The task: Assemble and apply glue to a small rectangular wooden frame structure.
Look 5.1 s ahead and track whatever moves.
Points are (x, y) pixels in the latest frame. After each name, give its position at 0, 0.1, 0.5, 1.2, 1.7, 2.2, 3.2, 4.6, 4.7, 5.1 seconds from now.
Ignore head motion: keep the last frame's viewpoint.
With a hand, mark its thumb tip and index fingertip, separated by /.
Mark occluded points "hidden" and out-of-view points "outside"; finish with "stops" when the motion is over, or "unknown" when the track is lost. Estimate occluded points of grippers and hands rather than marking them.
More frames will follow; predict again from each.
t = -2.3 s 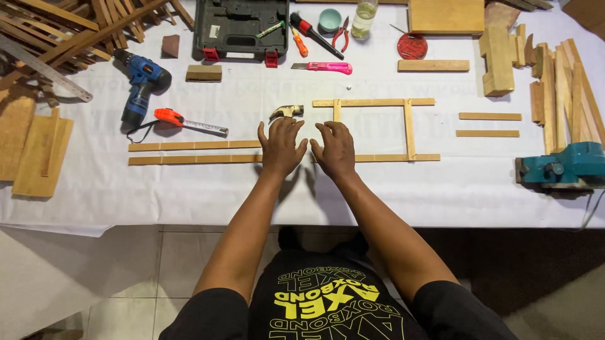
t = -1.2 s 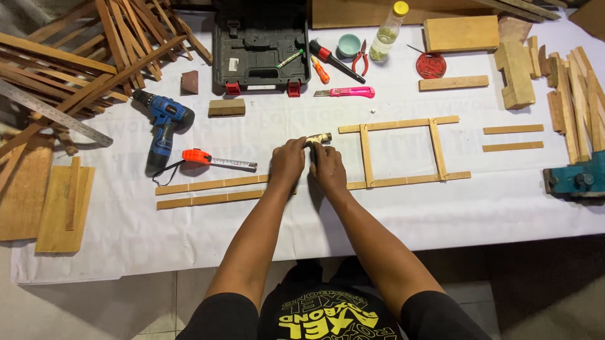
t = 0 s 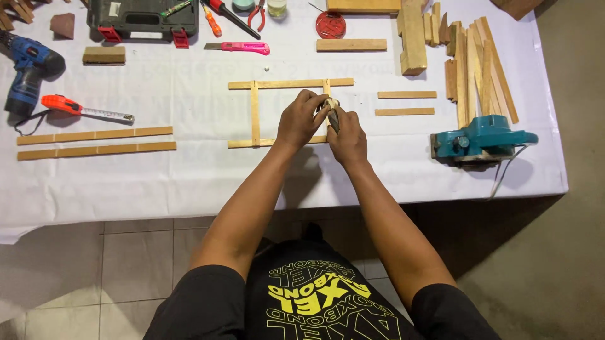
claw hammer with black grip: (333, 111) (342, 113) (347, 120) (344, 127) (342, 124) (340, 132) (344, 125) (345, 130) (345, 129) (309, 122)
left hand: (329, 108)/(325, 99) (339, 111)/(336, 100) (337, 126)/(335, 107) (327, 141)/(324, 123) (328, 143)/(323, 127) (330, 143)/(326, 126) (328, 145)/(324, 128) (328, 142)/(326, 123) (331, 146)/(326, 123) (297, 137)/(290, 118)
right hand: (330, 127)/(336, 106) (339, 129)/(345, 108) (346, 135)/(350, 116) (342, 142)/(347, 128) (341, 140)/(347, 122) (340, 149)/(343, 130) (342, 141)/(350, 125) (345, 145)/(351, 130) (344, 143)/(349, 129) (308, 138)/(314, 122)

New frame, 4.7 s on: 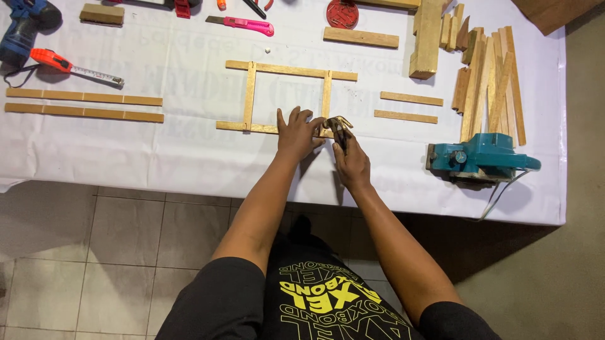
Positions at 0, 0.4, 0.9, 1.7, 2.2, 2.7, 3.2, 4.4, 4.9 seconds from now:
claw hammer with black grip: (338, 129) (300, 117) (261, 117) (259, 120) (255, 123) (250, 123) (255, 119) (251, 126) (251, 128)
left hand: (324, 144)/(322, 120) (290, 131)/(285, 110) (252, 136)/(252, 114) (252, 129)/(250, 115) stops
right hand: (336, 144)/(344, 130) (298, 133)/(308, 117) (263, 132)/(273, 118) (261, 137)/(271, 122) (258, 139)/(267, 123) (257, 142)/(265, 122) (257, 134)/(265, 118) (256, 143)/(263, 126) (257, 145)/(264, 128)

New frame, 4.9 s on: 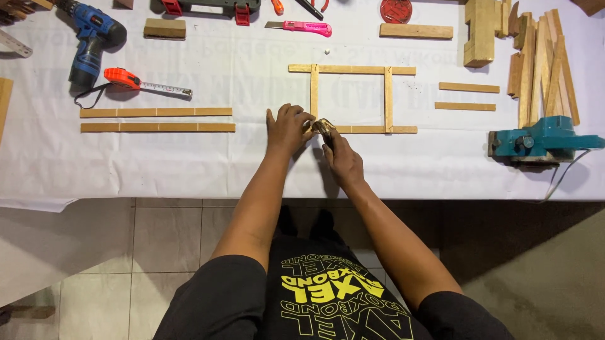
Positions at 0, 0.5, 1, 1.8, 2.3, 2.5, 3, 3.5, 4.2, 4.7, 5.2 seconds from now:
claw hammer with black grip: (324, 130) (337, 129) (343, 108) (357, 55) (352, 45) stops
rectangular wooden frame: (351, 99) (351, 99) (351, 99) (351, 99) (351, 99) (351, 99) (351, 99) (349, 99) (323, 103) (297, 103) (293, 105)
left hand: (314, 135)/(311, 120) (316, 132)/(314, 116) (322, 99)/(310, 85) (354, 50)/(349, 38) (345, 49)/(343, 32) (345, 49)/(342, 34) (342, 59)/(338, 49) (312, 99)/(303, 91) (286, 99)/(277, 91) (262, 102)/(256, 94) (260, 98)/(252, 93)
right hand: (325, 146)/(331, 129) (336, 145)/(342, 125) (344, 125)/(350, 107) (366, 70)/(364, 50) (356, 50)/(356, 42) (360, 53)/(355, 42) (379, 67)/(384, 59) (377, 104)/(385, 94) (352, 108)/(361, 99) (329, 107)/(340, 98) (327, 106)/(338, 101)

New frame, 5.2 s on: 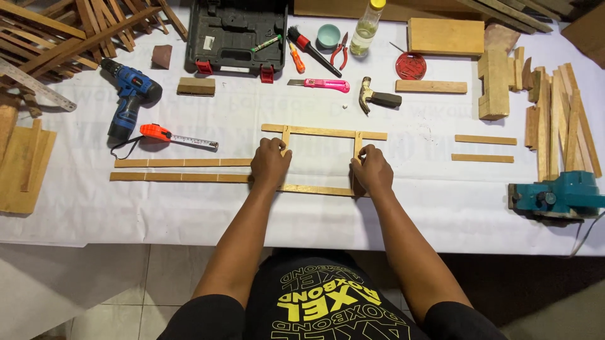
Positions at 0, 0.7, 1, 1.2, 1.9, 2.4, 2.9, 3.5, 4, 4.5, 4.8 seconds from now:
black brush with red collar: (313, 52) (313, 52) (313, 52) (313, 52) (307, 54) (317, 66) (331, 105) (329, 141) (355, 143) (318, 143) (358, 141)
left hand: (289, 153)/(281, 148) (300, 110)/(296, 99) (305, 87)/(302, 76) (305, 70)/(303, 59) (307, 56)/(306, 45) (302, 61)/(309, 45) (306, 111)/(307, 93) (286, 157)/(290, 147) (281, 167)/(288, 151) stops
right hand: (352, 161)/(363, 156) (314, 114)/(320, 108) (311, 92)/(317, 84) (311, 75)/(317, 68) (319, 62)/(319, 58) (328, 77)/(327, 66) (353, 115)/(375, 103) (328, 144)/(328, 135) (349, 143)/(350, 136) (316, 144)/(316, 137) (350, 143)/(352, 134)

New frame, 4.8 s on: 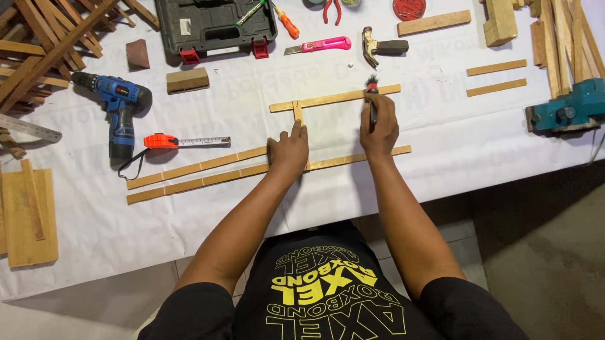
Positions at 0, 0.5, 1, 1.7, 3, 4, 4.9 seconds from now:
black brush with red collar: (372, 102) (298, 103) (276, 110) (319, 136) (311, 103) (351, 146) (380, 148)
left hand: (299, 147)/(301, 126) (298, 152)/(303, 123) (303, 146)/(298, 126) (290, 117)/(287, 104) (276, 112)/(290, 101) (316, 162)/(318, 148) (308, 152)/(310, 151)
right hand: (367, 106)/(368, 95) (298, 104)/(294, 99) (272, 110)/(271, 108) (318, 134)/(314, 134) (307, 106)/(306, 103) (350, 139)/(345, 143) (379, 140)/(377, 144)

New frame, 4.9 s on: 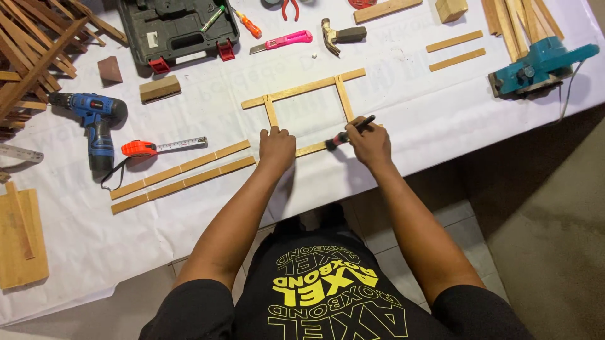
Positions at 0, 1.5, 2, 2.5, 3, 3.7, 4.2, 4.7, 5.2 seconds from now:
black brush with red collar: (350, 132) (364, 105) (359, 90) (365, 108) (356, 101) (364, 65) (369, 63) (381, 79) (389, 122)
left hand: (286, 148)/(288, 147) (345, 147)/(334, 130) (345, 147)/(334, 132) (344, 148)/(334, 132) (344, 147)/(334, 135) (351, 146)/(338, 115) (348, 143)/(339, 116) stops
right hand: (348, 125)/(348, 130) (365, 102)/(360, 105) (359, 98)/(354, 90) (364, 102)/(360, 106) (358, 110)/(351, 103) (365, 61)/(360, 61) (370, 58)/(365, 60) (382, 73)/(379, 77) (390, 118)/(386, 120)

